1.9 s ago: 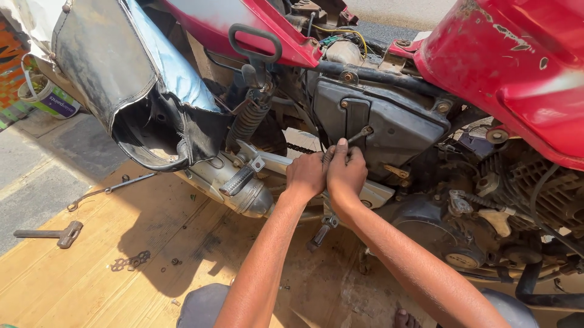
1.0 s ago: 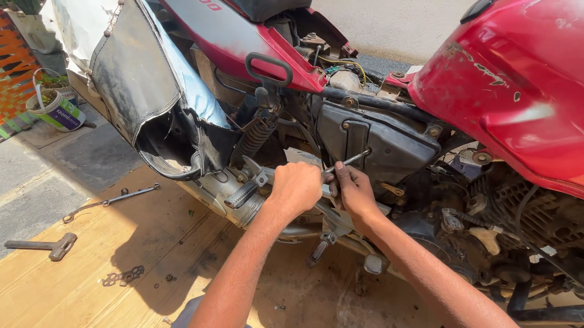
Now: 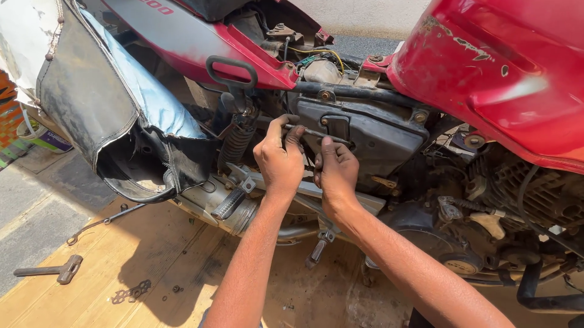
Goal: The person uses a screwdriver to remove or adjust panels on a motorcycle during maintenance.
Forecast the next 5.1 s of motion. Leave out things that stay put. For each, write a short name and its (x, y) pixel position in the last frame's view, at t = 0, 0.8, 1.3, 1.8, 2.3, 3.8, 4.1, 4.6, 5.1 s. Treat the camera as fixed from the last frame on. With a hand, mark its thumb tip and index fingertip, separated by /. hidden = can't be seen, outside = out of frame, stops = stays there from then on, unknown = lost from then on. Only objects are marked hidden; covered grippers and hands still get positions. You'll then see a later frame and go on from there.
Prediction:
small silver spanner: (318, 134) (312, 131) (310, 136) (311, 135) (317, 154) (307, 146) (305, 143) (309, 142) (309, 131)
left hand: (298, 127)/(294, 119) (298, 119)/(283, 112) (297, 125)/(285, 121) (294, 126)/(282, 124) (294, 162)/(292, 162) (285, 150)/(290, 135) (289, 145)/(294, 129) (292, 143)/(298, 127) (289, 129)/(294, 107)
right hand: (330, 136)/(321, 153) (397, 128)/(397, 123) (395, 127)/(393, 127) (392, 129)/(389, 126) (391, 132)/(388, 130) (379, 141)/(379, 134) (377, 142)/(376, 132) (376, 145)/(374, 132) (366, 153)/(364, 136)

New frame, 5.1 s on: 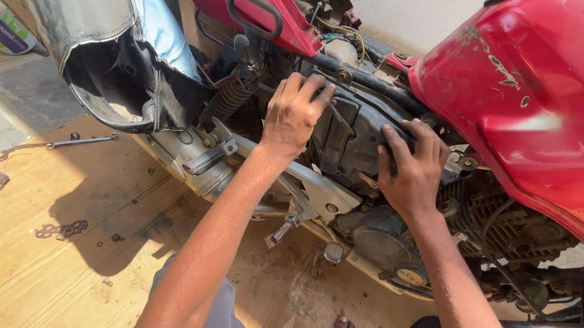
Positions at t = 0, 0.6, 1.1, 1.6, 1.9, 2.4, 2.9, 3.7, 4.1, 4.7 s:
small silver spanner: (336, 112) (333, 114) (332, 116) (331, 118) (330, 117) (325, 132) (320, 141) (325, 123) (326, 126) (329, 122)
left hand: (316, 104)/(329, 83) (313, 105)/(326, 84) (324, 114)/(324, 95) (326, 116)/(321, 101) (323, 116)/(321, 98) (317, 135)/(299, 127) (306, 147)/(298, 140) (310, 122)/(309, 113) (307, 121)/(309, 114) (316, 120)/(316, 109)
right hand: (382, 150)/(387, 132) (343, 162)/(351, 136) (346, 163)/(349, 134) (397, 154)/(401, 137) (398, 162)/(405, 142) (397, 167)/(403, 143) (397, 166)/(405, 141) (396, 172)/(403, 143) (395, 175)/(400, 147) (392, 174)/(399, 145)

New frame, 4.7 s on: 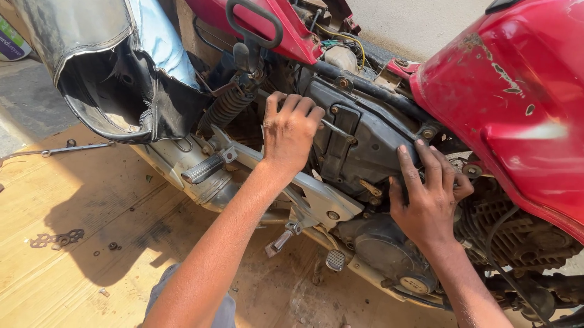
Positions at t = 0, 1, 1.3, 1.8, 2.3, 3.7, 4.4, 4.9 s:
small silver spanner: (330, 126) (333, 133) (337, 128) (331, 135) (332, 140) (336, 136) (322, 141) (337, 135)
left hand: (317, 123)/(317, 112) (311, 129)/(315, 123) (320, 119)/(321, 117) (303, 135)/(308, 126) (304, 143)/(313, 131) (310, 136)/(316, 126) (296, 144)/(307, 135) (316, 132)/(322, 127)
right hand: (394, 179)/(403, 150) (391, 180)/(404, 149) (391, 182)/(403, 149) (392, 184)/(405, 150) (405, 179)/(411, 168) (392, 186)/(400, 170) (382, 175)/(389, 160) (380, 177)/(385, 161)

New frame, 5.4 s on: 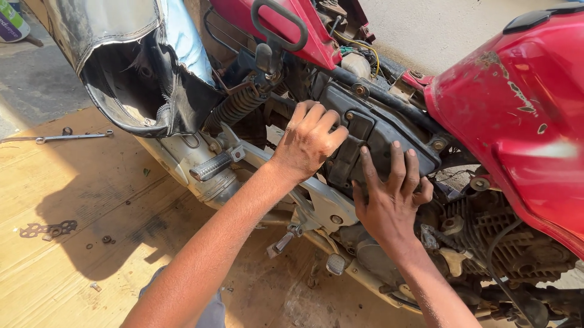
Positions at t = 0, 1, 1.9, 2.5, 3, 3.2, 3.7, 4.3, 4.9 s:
small silver spanner: (351, 138) (352, 135) (342, 161) (339, 135) (345, 131) (350, 128) (349, 130) (351, 132) (338, 158)
left hand: (335, 137)/(334, 132) (342, 127)/(339, 124) (329, 163)/(329, 152) (319, 129)/(326, 121) (327, 126)/(338, 118) (334, 122)/(346, 113) (336, 123)/(348, 113) (338, 128)/(345, 121) (326, 168)/(325, 158)

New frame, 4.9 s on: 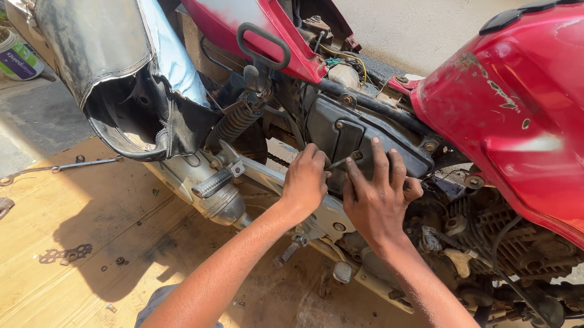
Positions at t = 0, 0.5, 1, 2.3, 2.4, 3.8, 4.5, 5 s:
small silver spanner: (334, 165) (327, 152) (342, 140) (339, 147) (337, 143) (335, 143) (338, 142) (332, 161)
left hand: (323, 176)/(321, 166) (302, 155)/(312, 142) (329, 133)/(335, 124) (326, 137)/(326, 135) (323, 135)/(323, 133) (317, 140)/(319, 135) (322, 137)/(323, 130) (310, 180)/(311, 161)
right hand: (352, 178)/(352, 162) (354, 180)/(352, 159) (353, 182)/(358, 156) (347, 185)/(355, 160) (346, 183)/(355, 158) (355, 189)/(356, 162) (352, 187)/(352, 158) (367, 171)/(369, 146)

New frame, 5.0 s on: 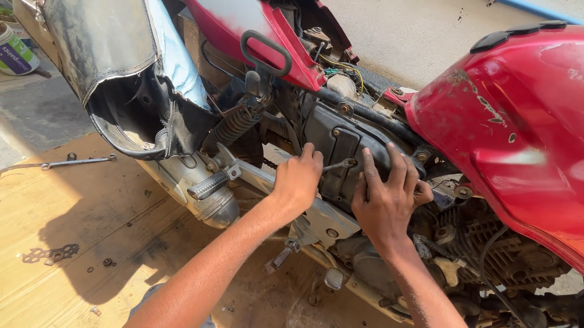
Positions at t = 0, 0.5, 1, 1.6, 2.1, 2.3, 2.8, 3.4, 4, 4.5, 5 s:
small silver spanner: (330, 167) (331, 158) (336, 151) (337, 153) (334, 166) (330, 155) (340, 154) (347, 153) (347, 152) (339, 154) (333, 169)
left hand: (307, 185)/(310, 166) (307, 161)/(313, 151) (320, 146)/(319, 144) (319, 152)/(322, 147) (309, 174)/(315, 162) (308, 157)/(317, 144) (324, 152)/(325, 148) (336, 140)/(332, 139) (336, 142)/(332, 140) (322, 151)/(322, 148) (310, 183)/(314, 168)
right hand: (365, 177)/(367, 153) (355, 187)/(351, 164) (353, 191)/(351, 164) (349, 191)/(355, 162) (358, 182)/(364, 164) (363, 185)/(365, 166) (355, 191)/(356, 170) (350, 197)/(353, 165) (347, 194)/(358, 162) (353, 191)/(357, 164) (363, 188)/(362, 167)

